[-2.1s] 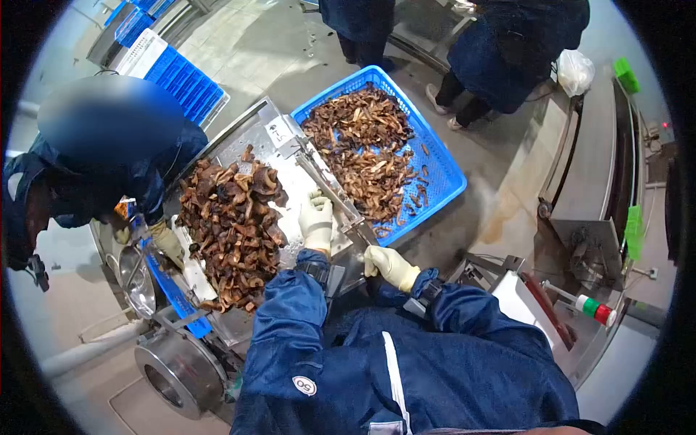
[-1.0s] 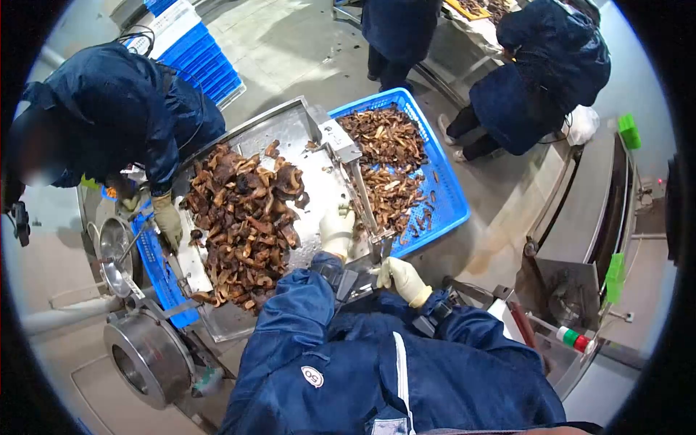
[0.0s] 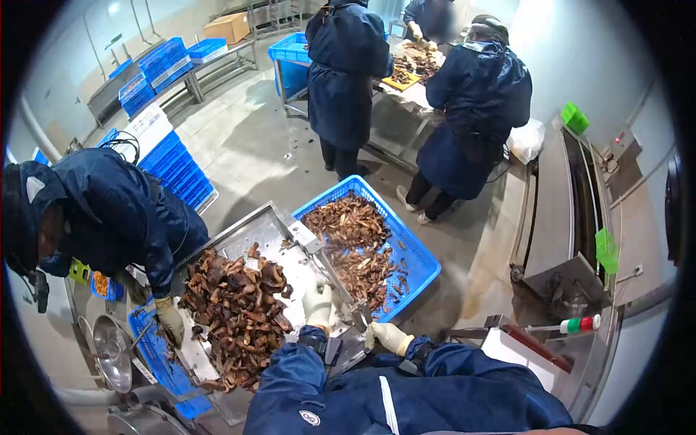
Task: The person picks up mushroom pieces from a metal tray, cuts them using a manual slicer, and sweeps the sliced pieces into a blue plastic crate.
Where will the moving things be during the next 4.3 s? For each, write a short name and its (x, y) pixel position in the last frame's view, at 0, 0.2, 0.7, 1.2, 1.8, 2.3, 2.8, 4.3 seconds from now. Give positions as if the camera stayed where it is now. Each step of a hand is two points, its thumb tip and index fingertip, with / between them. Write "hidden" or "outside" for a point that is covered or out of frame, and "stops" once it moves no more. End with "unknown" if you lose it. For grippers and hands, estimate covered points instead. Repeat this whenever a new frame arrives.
heap of sliced mushrooms: (355, 245) (355, 245) (355, 245) (355, 245) (350, 228) (347, 231) (347, 227) (341, 229)
left hand: (328, 287)/(327, 285) (332, 292)/(328, 286) (331, 285)/(329, 282) (330, 320)/(319, 317) (327, 314)/(323, 312) (327, 310)/(320, 309) (324, 314)/(319, 315) (330, 321)/(319, 320)
right hand: (371, 323)/(371, 344) (371, 324)/(368, 341) (370, 324)/(369, 341) (378, 294)/(371, 290) (363, 249)/(362, 236) (366, 249)/(363, 236) (329, 241)/(333, 232) (346, 223)/(339, 210)

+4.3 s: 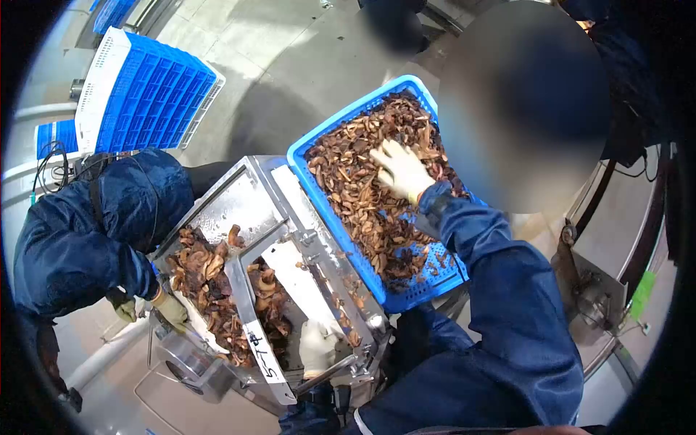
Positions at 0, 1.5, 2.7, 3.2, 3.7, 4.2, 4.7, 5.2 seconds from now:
metal slicer blade with handle: (335, 286) (315, 364) (323, 352) (335, 338) (332, 356) (350, 323) (339, 341) (332, 342)
brown mushroom piece: hidden hidden (311, 345) (325, 324) (331, 296) (329, 309) (329, 304) (334, 313)
heap of sliced mushrooms: (375, 179) (392, 224) stops
left hand: (336, 335)/(323, 333) (323, 356)/(322, 345) (298, 344)/(298, 332) (322, 330)/(305, 314) (329, 301)/(315, 287) (325, 310)/(314, 303) (336, 308)/(328, 300) (327, 319)/(313, 304)
right hand: (385, 171)/(375, 147) (347, 412)/(339, 403) (353, 400)/(347, 388) (357, 401)/(358, 399) (346, 414)/(348, 413) (362, 387)/(361, 391) (356, 407)/(354, 410) (354, 402)/(354, 410)

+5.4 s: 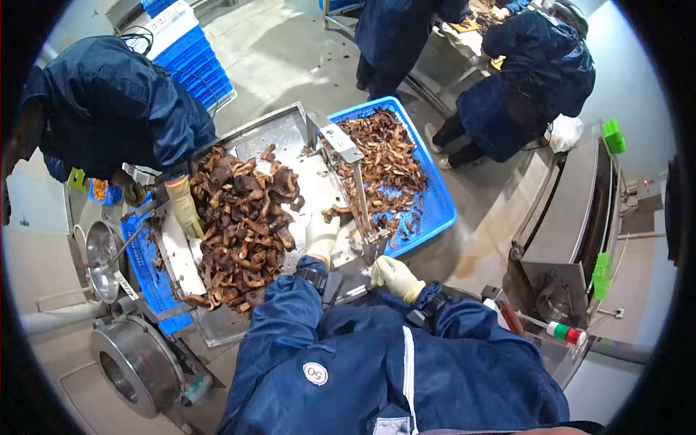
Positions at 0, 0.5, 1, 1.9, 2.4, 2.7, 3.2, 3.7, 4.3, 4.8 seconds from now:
metal slicer blade with handle: (356, 204) (362, 204) (368, 207) (364, 205) (375, 203) (363, 207) (363, 204) (361, 205) (362, 206) (365, 198)
left hand: (337, 219)/(327, 210) (341, 214)/(329, 204) (337, 213)/(330, 208) (339, 212)/(330, 206) (348, 210)/(341, 206) (343, 214)/(336, 204) stops
right hand: (378, 260)/(375, 274) (385, 246)/(379, 263) (382, 256)/(377, 268) (380, 257)/(378, 273) (385, 245)/(380, 262) (380, 258)/(378, 273) (386, 246)/(381, 261) (386, 253)/(378, 268) (381, 259)/(379, 268) (388, 238)/(382, 257)

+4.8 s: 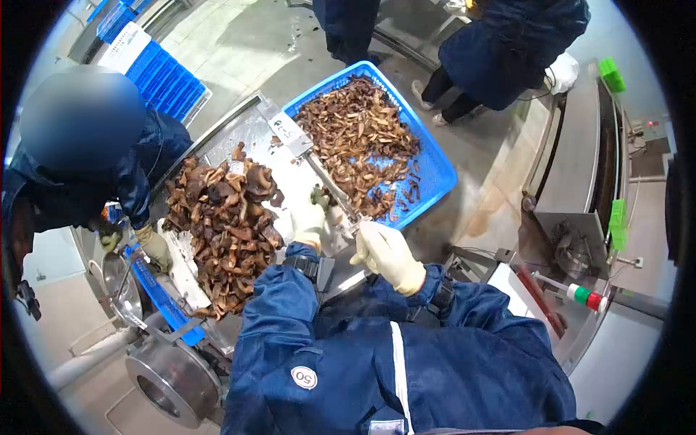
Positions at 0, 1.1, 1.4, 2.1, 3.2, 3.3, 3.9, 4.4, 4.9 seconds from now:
metal slicer blade with handle: (332, 189) (338, 196) (332, 193) (336, 196) (336, 210) (340, 207) (331, 207) (329, 201) (318, 196)
brown mushroom piece: hidden hidden hidden hidden (251, 309) (251, 309) (254, 308) (312, 230) (324, 202)
left hand: (323, 198)/(319, 192) (326, 200)/(326, 197) (326, 201)/(324, 197) (334, 204)/(333, 199) (261, 314)/(242, 309) (267, 310)/(244, 305) (254, 309)/(244, 303) (306, 222)/(302, 212) (322, 206)/(307, 197)
right hand: (365, 230)/(362, 252) (369, 248)/(367, 262) (366, 236)/(368, 261) (368, 249)/(368, 264) (369, 245)/(366, 262) (372, 243)/(365, 259) (367, 250)/(364, 265) (367, 248)/(364, 262) (361, 249)/(360, 264)

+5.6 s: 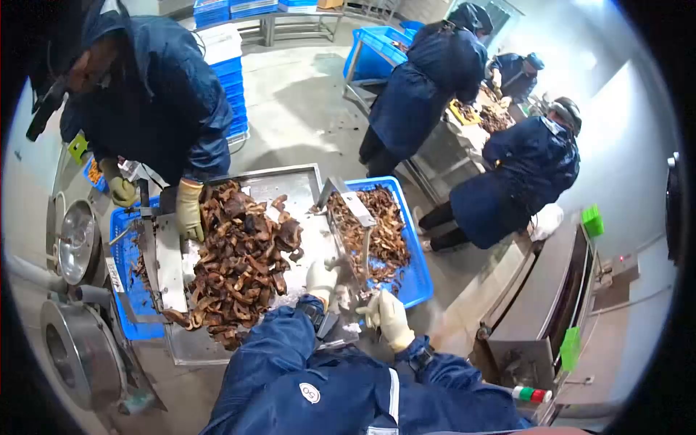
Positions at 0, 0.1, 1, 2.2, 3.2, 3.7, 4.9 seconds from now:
metal slicer blade with handle: (348, 259) (350, 263) (350, 270) (352, 263) (356, 266) (366, 259) (364, 263)
right hand: (380, 296)/(369, 311) (372, 307)/(363, 323) (365, 314)/(363, 327) (365, 313)/(358, 327) (377, 305)/(367, 318) (386, 290)/(376, 306) (382, 294)/(374, 309)

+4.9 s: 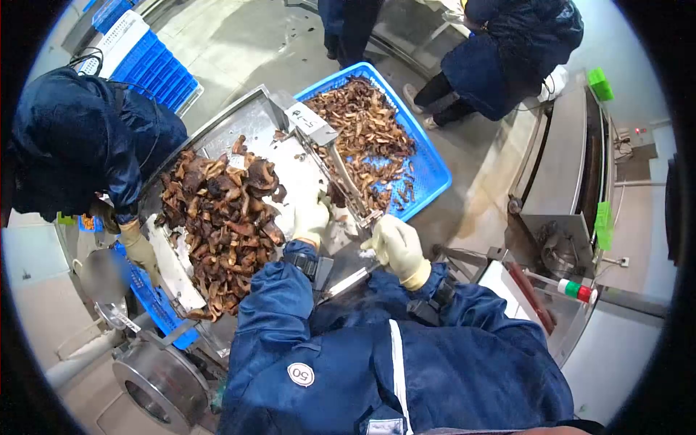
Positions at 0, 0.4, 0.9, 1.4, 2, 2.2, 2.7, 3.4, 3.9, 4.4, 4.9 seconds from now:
metal slicer blade with handle: (347, 187) (349, 189) (350, 191) (348, 191) (349, 188) (349, 194) (348, 193) (342, 190) (343, 193) (336, 201) (335, 201)
left hand: (325, 201)/(326, 199) (321, 200)/(322, 194) (327, 196)/(324, 193) (326, 193)/(325, 191) (326, 195)/(325, 196) (329, 193)/(323, 191) (327, 193)/(325, 192) (329, 194)/(324, 193) (336, 191)/(338, 194) (292, 252)/(289, 244) (228, 318)/(221, 310)
right hand: (382, 222)/(378, 243) (382, 222)/(377, 242) (380, 239)/(376, 257) (376, 240)/(374, 257) (381, 225)/(383, 249) (377, 240)/(374, 258) (378, 241)/(376, 258) (377, 241)/(376, 258) (375, 244)/(373, 260) (375, 243)/(380, 259) (376, 238)/(379, 256)

